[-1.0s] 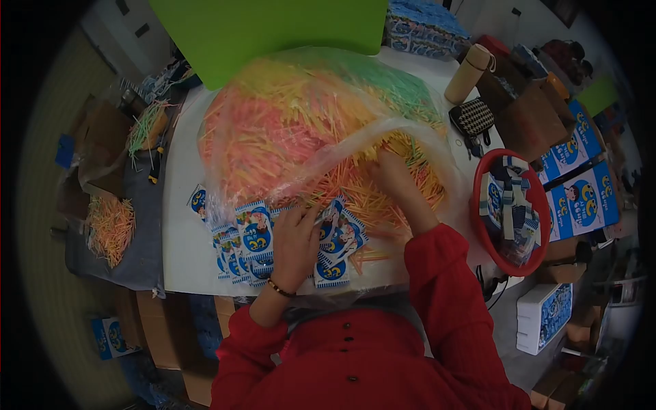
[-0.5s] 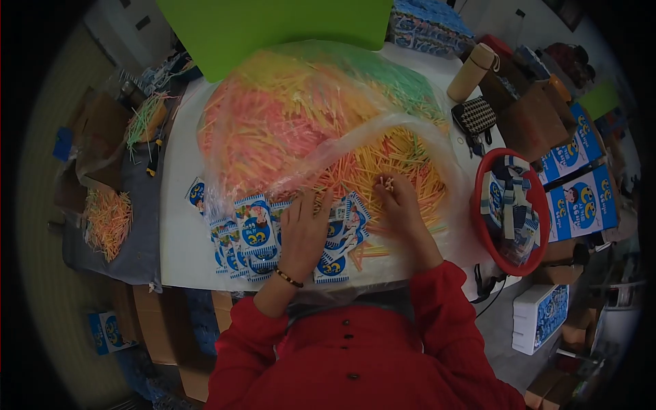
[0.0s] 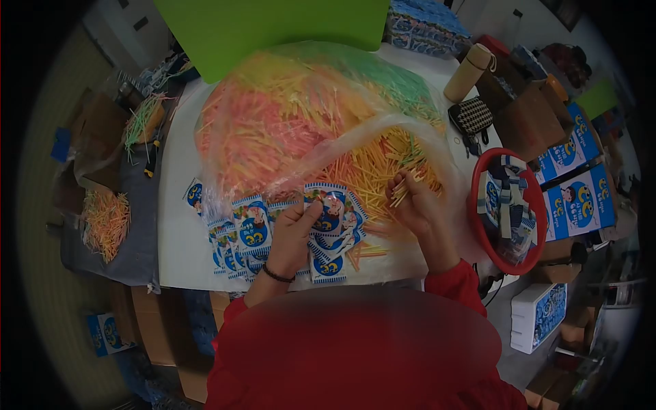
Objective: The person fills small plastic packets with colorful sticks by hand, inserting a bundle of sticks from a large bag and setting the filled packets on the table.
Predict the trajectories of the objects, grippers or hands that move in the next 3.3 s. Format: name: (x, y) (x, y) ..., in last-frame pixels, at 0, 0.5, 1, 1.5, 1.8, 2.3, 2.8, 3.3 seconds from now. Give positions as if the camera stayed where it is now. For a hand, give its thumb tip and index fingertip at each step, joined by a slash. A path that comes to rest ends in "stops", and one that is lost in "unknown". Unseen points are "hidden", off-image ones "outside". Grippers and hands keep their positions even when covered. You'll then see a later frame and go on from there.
blue and white plastic packet: (326, 210) (337, 215) (342, 232) (344, 231) (344, 240) hidden hidden hidden
bundle of yellow and orange sticks: (405, 189) (391, 190) (377, 204) hidden hidden hidden hidden hidden
blue and white plastic packet: hidden hidden hidden hidden hidden (333, 221) (340, 215) (340, 205)
left hand: (317, 205)/(328, 205) (329, 214)/(337, 211) (346, 236)/(351, 227) (343, 236)/(349, 217) (339, 256)/(330, 218) (319, 223)/(306, 202) (341, 213)/(327, 209) (340, 208)/(337, 194)
right hand: (407, 171)/(399, 174) (384, 193)/(381, 186) (375, 201)/(368, 204) (357, 234)/(355, 209) (370, 248)/(370, 236) (388, 183)/(399, 166) (382, 176)/(386, 173) (384, 179)/(381, 176)

